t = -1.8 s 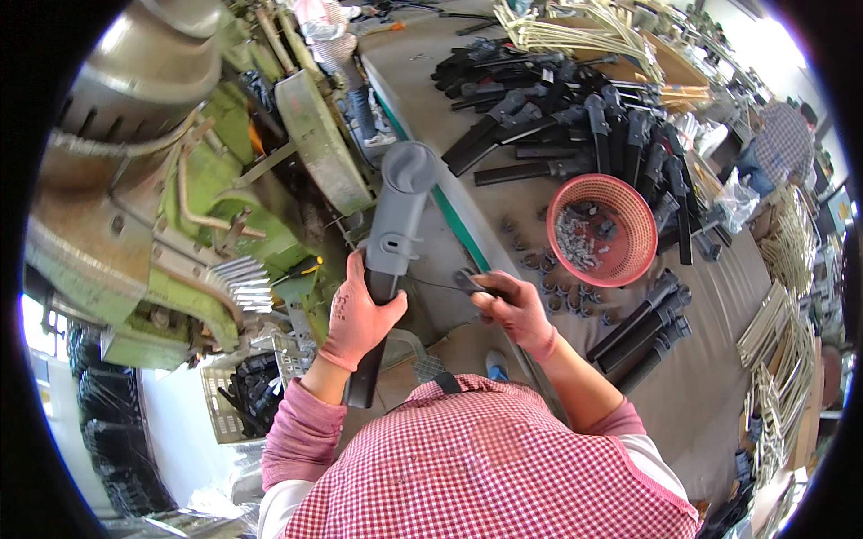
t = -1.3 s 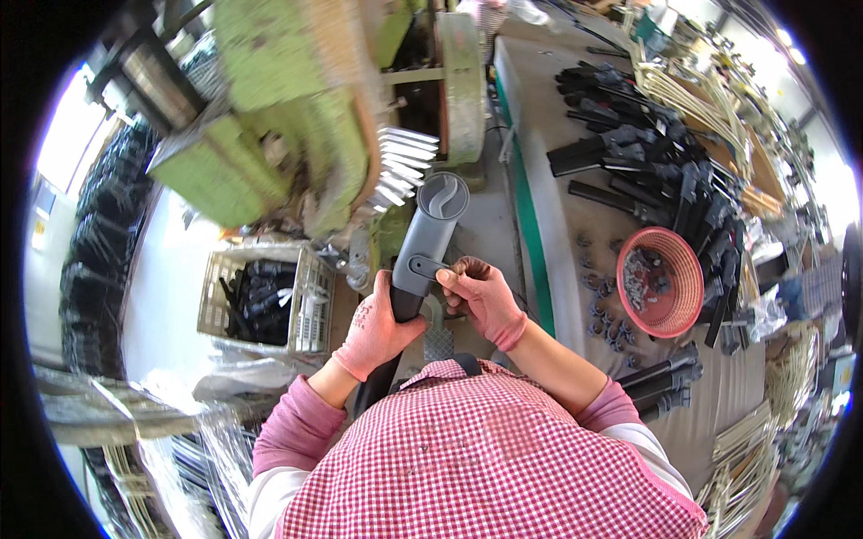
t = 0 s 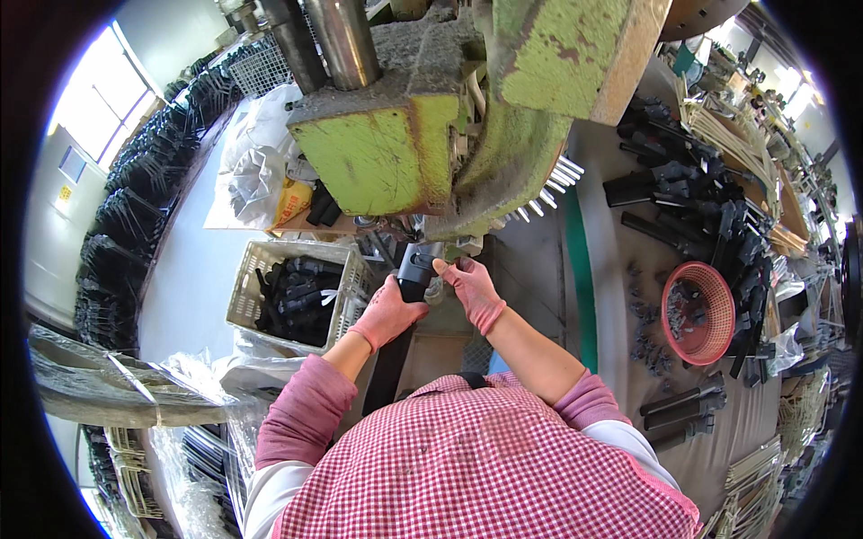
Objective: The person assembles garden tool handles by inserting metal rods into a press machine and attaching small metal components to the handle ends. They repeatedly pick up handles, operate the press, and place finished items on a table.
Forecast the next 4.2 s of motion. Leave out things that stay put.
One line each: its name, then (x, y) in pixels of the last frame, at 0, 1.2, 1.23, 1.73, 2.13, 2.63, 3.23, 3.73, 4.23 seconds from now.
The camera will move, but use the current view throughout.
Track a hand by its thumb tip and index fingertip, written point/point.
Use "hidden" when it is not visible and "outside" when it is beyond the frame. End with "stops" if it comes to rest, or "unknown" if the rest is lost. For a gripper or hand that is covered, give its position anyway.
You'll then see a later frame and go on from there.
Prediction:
black handle with gray head: (409, 296) (476, 335) (480, 335) (600, 295) (604, 296) hidden hidden hidden hidden
small gray clip: (425, 259) (506, 282) (513, 280) hidden hidden hidden hidden hidden hidden
left hand: (425, 309)/(399, 289) (508, 316)/(502, 294) (514, 314)/(508, 292) (565, 359)/(562, 340) (581, 361)/(568, 341) (460, 402)/(455, 400) (449, 438)/(440, 432) (397, 467)/(396, 464) (391, 469)/(391, 465)
right hand: (439, 262)/(437, 258) (535, 285)/(479, 260) (544, 281)/(485, 258) (666, 227)/(645, 230) (603, 275)/(594, 284) (700, 202)/(700, 213) (540, 126)/(513, 119) (518, 91)/(504, 95) (527, 238)/(519, 246)

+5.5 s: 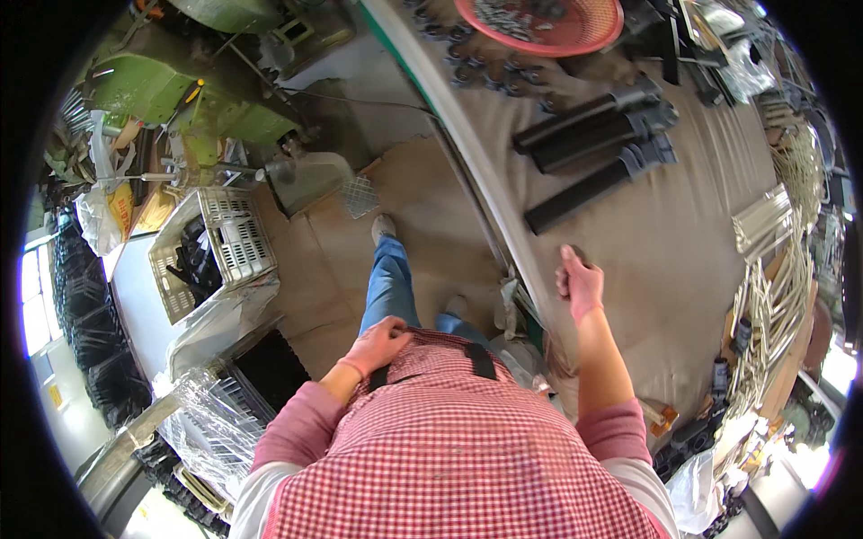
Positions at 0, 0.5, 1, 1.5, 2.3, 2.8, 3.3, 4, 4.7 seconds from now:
left hand: (407, 336)/(401, 327) (361, 304)/(343, 282) (386, 304)/(365, 280) (381, 292)/(372, 274) (365, 267)/(359, 251) (369, 271)/(361, 256) (381, 282)/(371, 271) (305, 190)/(305, 173) (289, 208)/(293, 199)
right hand: (565, 246)/(567, 269) (605, 256)/(602, 280) (622, 280)/(606, 285) (536, 322)/(535, 326) (473, 123)/(486, 121) (495, 122)/(502, 126) (420, 221)/(430, 221) unknown

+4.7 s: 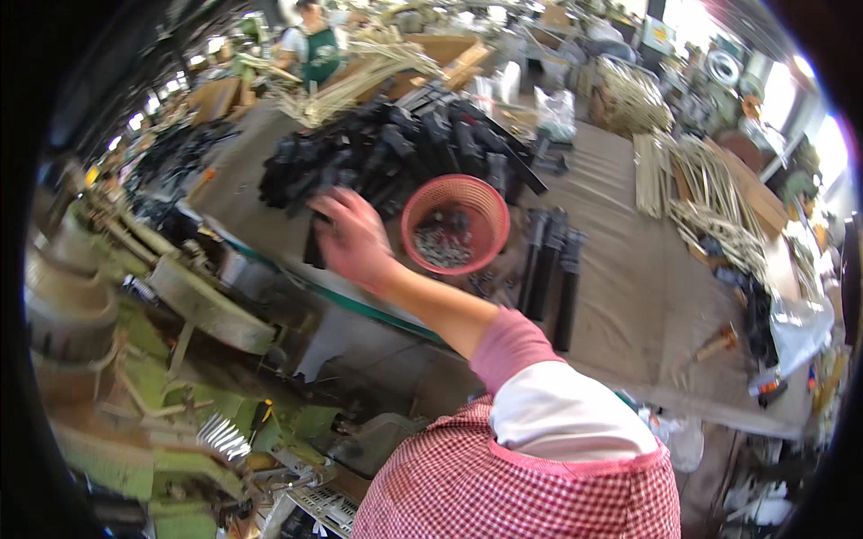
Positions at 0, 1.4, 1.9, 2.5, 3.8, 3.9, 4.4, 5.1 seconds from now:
black handle with gray head: (568, 287) (399, 329) (358, 375) (347, 444) (304, 515) (306, 511) (299, 510) (289, 528)
small gray clip: hidden hidden hidden (345, 421) (283, 482) (289, 481) (292, 475) (277, 486)
left hand: (402, 467)/(398, 460) (408, 311)/(409, 300) (372, 382)/(327, 355) (364, 454)/(319, 447) (325, 505)/(297, 511) (327, 503)/(303, 509) (323, 497)/(302, 504) (313, 508)/(293, 504)
right hand: (333, 228)/(331, 203) (518, 304)/(525, 293) (502, 304)/(504, 308) (365, 413)/(353, 410) (287, 474)/(285, 473) (289, 474)/(292, 473) (295, 468)/(299, 465) (278, 478)/(281, 479)

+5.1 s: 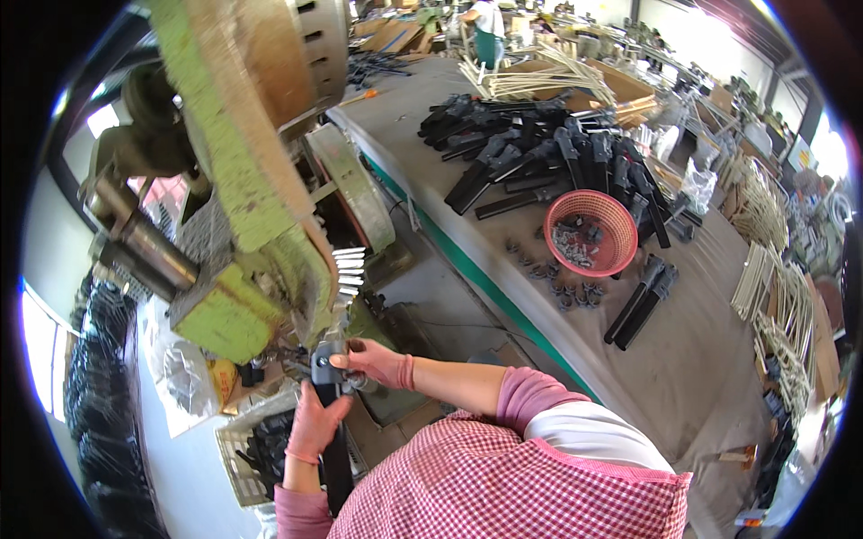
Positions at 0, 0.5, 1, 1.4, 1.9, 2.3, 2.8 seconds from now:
black handle with gray head: (328, 402) (466, 284) (553, 128) (579, 96) (579, 96) (579, 96) hidden
black handle with gray head: (646, 306) (646, 306) (646, 306) (646, 306) (649, 313) (517, 258) (467, 272)
left hand: (349, 399)/(329, 387) (436, 396)/(427, 387) (441, 383)/(442, 385) (448, 386)/(444, 387) (475, 353)/(468, 350) (516, 225)/(518, 231) (477, 254)/(480, 262)
right hand: (337, 353)/(333, 358) (444, 262)/(445, 270) (528, 161)/(539, 163) (630, 231)/(642, 227) (637, 312)/(640, 317) (531, 296)/(537, 286) (583, 314)/(593, 306)

